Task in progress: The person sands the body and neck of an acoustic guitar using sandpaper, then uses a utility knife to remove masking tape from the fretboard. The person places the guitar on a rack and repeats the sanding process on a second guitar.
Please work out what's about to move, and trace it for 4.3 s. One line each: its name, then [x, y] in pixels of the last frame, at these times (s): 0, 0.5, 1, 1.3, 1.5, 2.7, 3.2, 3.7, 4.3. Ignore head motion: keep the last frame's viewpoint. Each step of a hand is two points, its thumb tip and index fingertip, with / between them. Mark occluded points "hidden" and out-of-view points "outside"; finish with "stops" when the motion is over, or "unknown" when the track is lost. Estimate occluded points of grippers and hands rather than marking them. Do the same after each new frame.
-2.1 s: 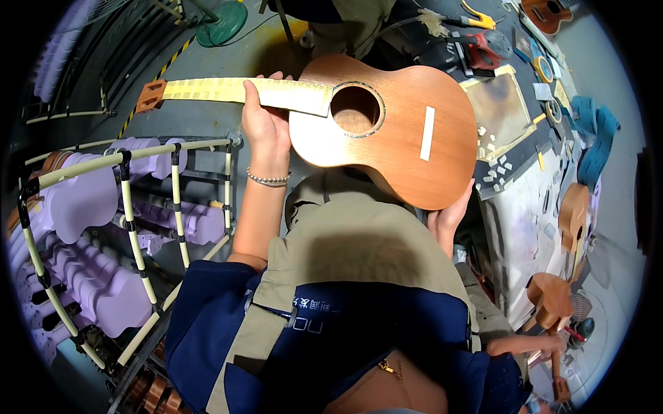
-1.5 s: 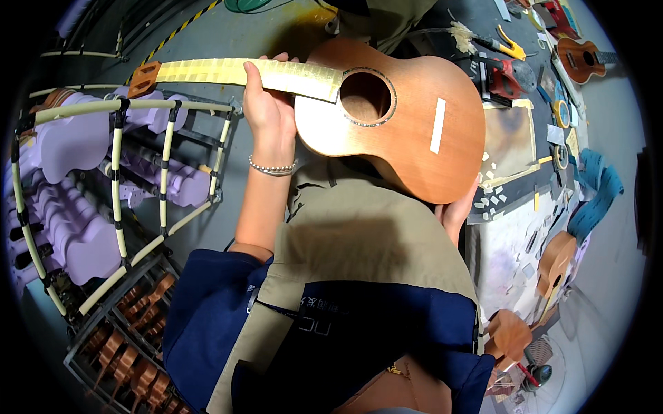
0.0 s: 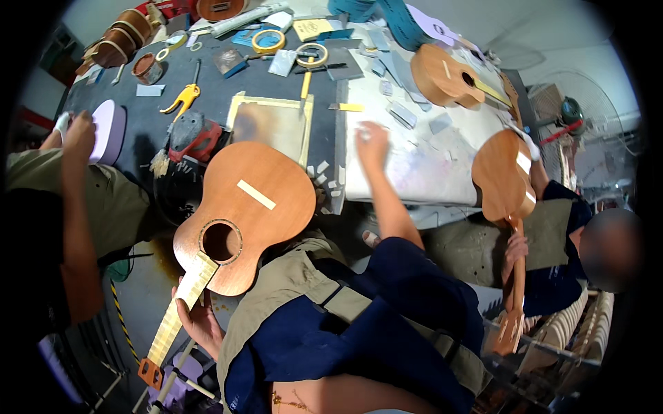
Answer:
small folded sandpaper piece: [402, 114] [370, 114] [321, 117] [280, 121] [253, 136] [249, 287] [237, 301] [245, 295] [245, 294]
left hand: [175, 303]/[174, 286] [175, 284]/[175, 271] [182, 291]/[182, 279] [183, 291]/[182, 279] [185, 291]/[185, 278] [161, 326]/[168, 317] [155, 327]/[162, 317] [161, 328]/[168, 317] [161, 326]/[169, 315]
right hand: [359, 131]/[362, 126] [392, 112]/[399, 101] [305, 93]/[310, 77] [276, 118]/[270, 107] [259, 123]/[250, 116] [268, 280]/[245, 275] [256, 282]/[236, 289] [263, 275]/[243, 285] [262, 272]/[242, 283]

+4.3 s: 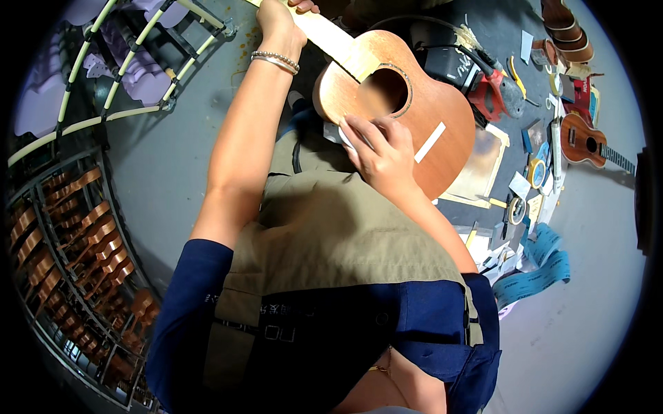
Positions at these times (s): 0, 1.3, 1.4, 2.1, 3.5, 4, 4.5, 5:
wooden guitar with masked fretboard: [383, 94] [388, 97] [390, 95] [385, 96] [390, 98] [389, 99] [391, 98] [421, 127]
small folded sandpaper piece: [347, 136] [348, 127] [347, 123] [368, 148] [355, 127] [366, 129] [349, 116] [487, 225]
left hand: outside outside outside outside/[283, 1] outside/[286, 1] outside/[289, 2] outside outside
right hand: [353, 147]/[349, 123] [351, 143]/[349, 124] [350, 141]/[349, 123] [359, 158]/[360, 137] [350, 145]/[349, 127] [366, 152]/[366, 132] [347, 140]/[344, 120] [491, 223]/[510, 225]

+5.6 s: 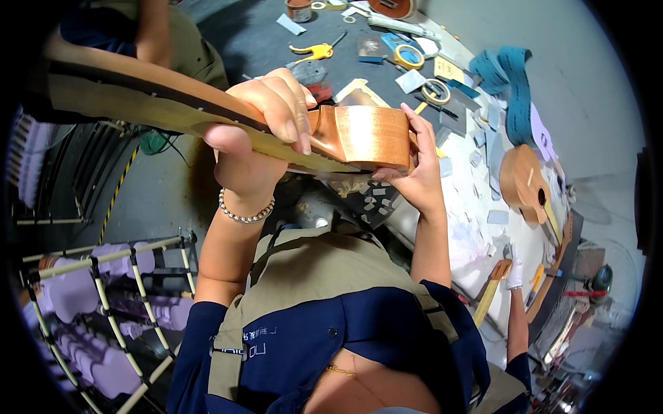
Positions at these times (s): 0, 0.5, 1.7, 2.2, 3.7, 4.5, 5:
wooden guitar with masked fretboard: [337, 137] [360, 144] [259, 180] [272, 185] [358, 131] [263, 189] [255, 191]
left hand: [183, 156]/[284, 141] [232, 186]/[318, 154] [225, 194]/[240, 188] [211, 188]/[223, 180] [355, 105]/[346, 82] [190, 210]/[194, 198] [182, 215]/[187, 204]
right hand: [367, 178]/[403, 108] [372, 193]/[419, 128] [306, 215]/[317, 142] [364, 171]/[359, 123] [376, 178]/[416, 126] [389, 166]/[364, 153] [382, 184]/[356, 158]

